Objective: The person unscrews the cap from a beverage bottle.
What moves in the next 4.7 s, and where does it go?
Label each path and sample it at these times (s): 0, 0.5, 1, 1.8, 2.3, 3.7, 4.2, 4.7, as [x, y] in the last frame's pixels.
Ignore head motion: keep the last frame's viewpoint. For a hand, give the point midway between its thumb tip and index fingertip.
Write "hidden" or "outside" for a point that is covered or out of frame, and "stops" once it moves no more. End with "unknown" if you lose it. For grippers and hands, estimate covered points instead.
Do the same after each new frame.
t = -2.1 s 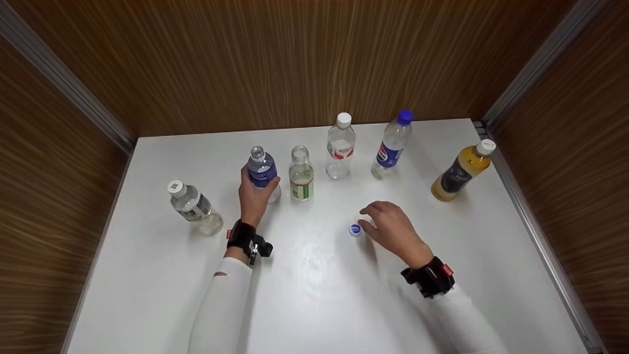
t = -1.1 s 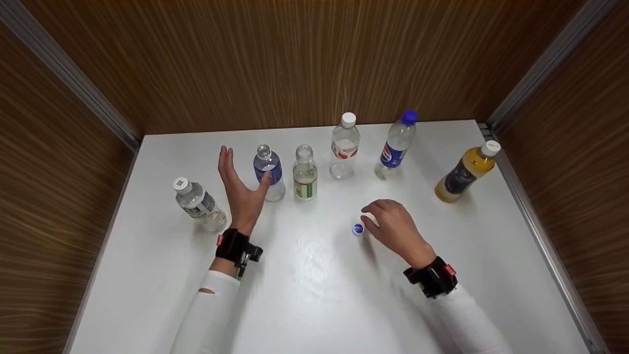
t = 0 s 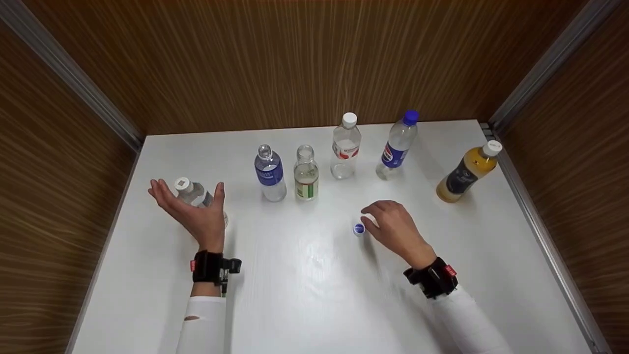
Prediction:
clear bottle with dark and white label: [200, 202] [200, 202] [200, 202] [219, 199] [259, 205] [310, 216] stops
white cap with printed mark: [182, 184] [182, 184] [184, 183] [211, 177] [268, 185] [340, 203] stops
left hand: [199, 179] [199, 190] [205, 190] [231, 188] [271, 200] [320, 211] [316, 211] [314, 212]
right hand: [368, 214] [367, 214] [367, 215] [368, 215] [364, 214] [339, 199] [342, 193] [344, 199]

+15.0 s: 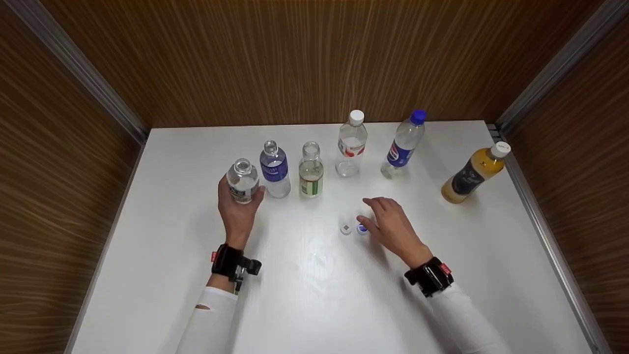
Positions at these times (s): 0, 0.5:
clear bottle with dark and white label: [243, 184] [232, 170]
left hand: [255, 177] [244, 166]

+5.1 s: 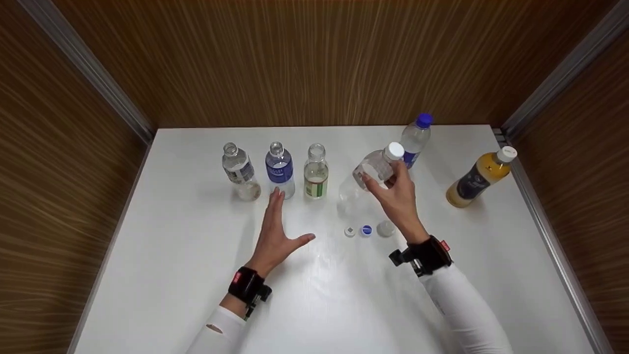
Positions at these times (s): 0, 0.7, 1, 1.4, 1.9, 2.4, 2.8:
clear bottle with red and white label: [369, 175] [336, 195] [330, 200] [329, 203] [327, 204] [324, 208] [323, 211]
plain white bottle cap: [394, 151] [362, 172] [357, 177] [356, 179] [354, 181] [356, 187] [359, 194]
left hand: [304, 211] [328, 207] [328, 203] [331, 205] [327, 207] [322, 211] [319, 214]
right hand: [379, 165] [346, 187] [341, 192] [339, 193] [352, 185] [370, 174] [358, 188]

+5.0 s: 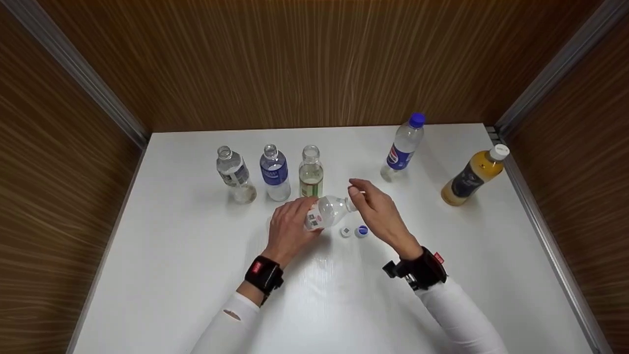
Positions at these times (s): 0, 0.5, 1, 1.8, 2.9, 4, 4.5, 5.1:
right hand: [355, 183] [351, 197] [351, 200] [351, 203] [356, 202] [354, 201] [358, 197] [357, 203]

